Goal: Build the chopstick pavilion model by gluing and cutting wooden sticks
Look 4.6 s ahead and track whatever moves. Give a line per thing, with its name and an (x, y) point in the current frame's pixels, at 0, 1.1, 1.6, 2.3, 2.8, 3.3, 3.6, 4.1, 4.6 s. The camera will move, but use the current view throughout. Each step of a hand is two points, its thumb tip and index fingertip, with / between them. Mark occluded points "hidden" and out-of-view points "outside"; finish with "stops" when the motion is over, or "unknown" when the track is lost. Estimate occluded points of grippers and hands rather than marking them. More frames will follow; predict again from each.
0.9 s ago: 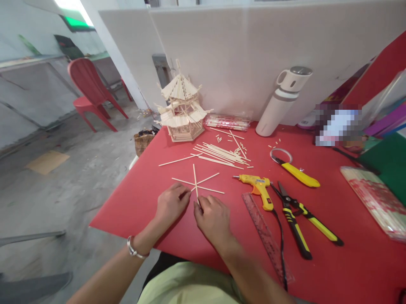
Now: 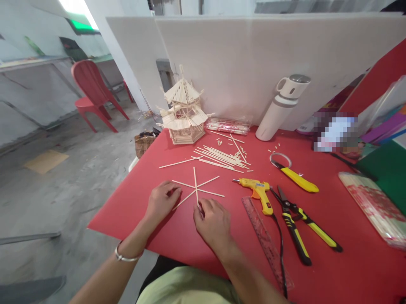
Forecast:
wooden chopstick pavilion model: (185, 111) (181, 114) hidden hidden (94, 73) (117, 91) (163, 117) (174, 117) (177, 119)
left hand: (179, 189)/(181, 193) (178, 129)/(175, 128) unknown

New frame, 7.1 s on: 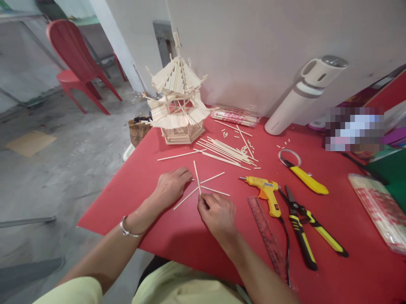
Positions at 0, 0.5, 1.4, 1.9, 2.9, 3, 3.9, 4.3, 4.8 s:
left hand: (188, 178)/(191, 181) (194, 189)/(191, 193) (192, 187)/(192, 193) (194, 188)/(193, 194) (195, 188)/(195, 192) (190, 183)/(191, 184) (190, 181)/(190, 185) (184, 177)/(183, 180) (181, 179)/(184, 178)
right hand: (204, 196)/(201, 201) (204, 196)/(204, 203) (203, 195)/(204, 203) (204, 195)/(204, 202) (204, 196)/(203, 201) (204, 196)/(203, 200) (204, 196)/(204, 202) (198, 196)/(200, 198) (320, 227)/(342, 220)

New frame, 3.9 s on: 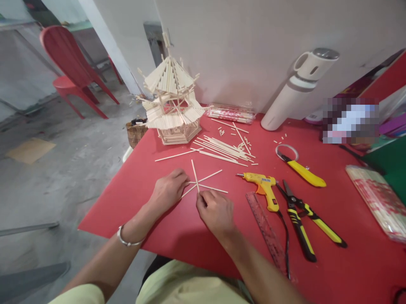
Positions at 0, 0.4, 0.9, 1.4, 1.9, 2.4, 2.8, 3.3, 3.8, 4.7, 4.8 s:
yellow hot glue gun: (265, 186) (265, 186) (265, 186) (261, 183) (246, 194) (216, 177) (212, 176) stops
short wooden stick: (183, 182) (182, 176) (177, 178) (178, 191) (181, 188) (189, 171) (191, 172) stops
left hand: (188, 181)/(188, 185) (181, 176)/(181, 179) (178, 178)/(181, 177) (178, 192)/(183, 192) (180, 188)/(185, 190) (190, 170)/(194, 172) (192, 171)/(195, 173) stops
right hand: (202, 194)/(202, 200) (196, 195)/(198, 197) (317, 220)/(339, 211) (258, 191)/(269, 193) (246, 212)/(247, 205) (216, 186)/(227, 179) (213, 186)/(223, 178) stops

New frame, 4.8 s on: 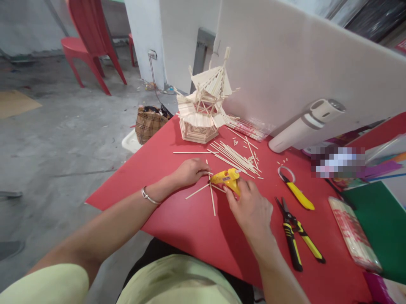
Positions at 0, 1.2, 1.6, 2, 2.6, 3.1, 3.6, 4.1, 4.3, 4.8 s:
yellow hot glue gun: (228, 178) (229, 179) (230, 178) (229, 179) (251, 181) (249, 177) stops
left hand: (208, 172)/(210, 174) (208, 173)/(211, 175) (208, 173)/(210, 175) (208, 173)/(210, 175) (209, 170)/(210, 173) (213, 174)/(212, 175) (213, 174)/(212, 175) (213, 174)/(212, 175) (214, 175)/(212, 175) (215, 178)/(210, 176)
right hand: (228, 188)/(238, 183) (230, 188)/(239, 183) (230, 187)/(238, 182) (230, 188)/(238, 184) (239, 189)/(253, 193) (246, 188)/(252, 188) stops

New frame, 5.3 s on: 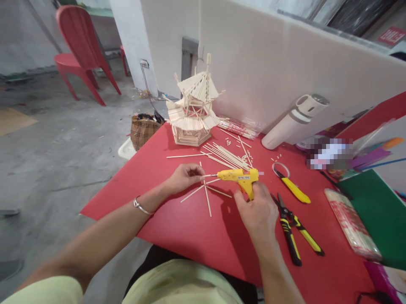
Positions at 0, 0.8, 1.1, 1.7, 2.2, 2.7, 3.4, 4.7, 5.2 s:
yellow hot glue gun: (242, 178) (242, 178) (243, 177) (242, 179) (243, 179) (242, 179) (270, 192) (264, 194) (264, 194)
short wooden stick: (206, 176) (206, 175) (204, 177) (206, 177) (204, 176) (204, 178) (198, 175) (195, 181) (195, 181)
left hand: (208, 180)/(203, 179) (208, 180)/(203, 179) (208, 180)/(203, 180) (208, 180)/(204, 180) (208, 180)/(203, 179) (208, 180)/(204, 180) (199, 175)/(198, 177) (195, 181)/(196, 185) (195, 181)/(197, 184)
right hand: (242, 189)/(247, 190) (242, 190)/(246, 189) (242, 189)/(247, 189) (242, 190)/(246, 190) (243, 191)/(247, 190) (243, 191)/(247, 189) (265, 197)/(271, 201) (210, 202)/(209, 199) (209, 203)/(208, 198)

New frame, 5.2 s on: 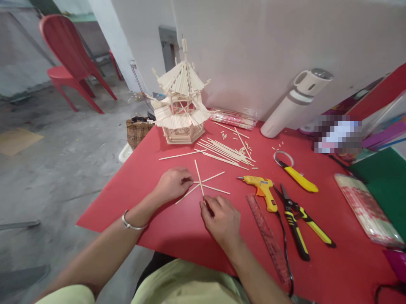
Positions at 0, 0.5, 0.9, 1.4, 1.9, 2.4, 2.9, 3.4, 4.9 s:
left hand: (190, 181)/(191, 184) (190, 181)/(193, 184) (190, 180)/(194, 183) (191, 180)/(194, 184) (192, 180)/(194, 183) (192, 179)/(194, 183) (192, 179)/(194, 183) (186, 180)/(184, 186) (186, 196)/(188, 198)

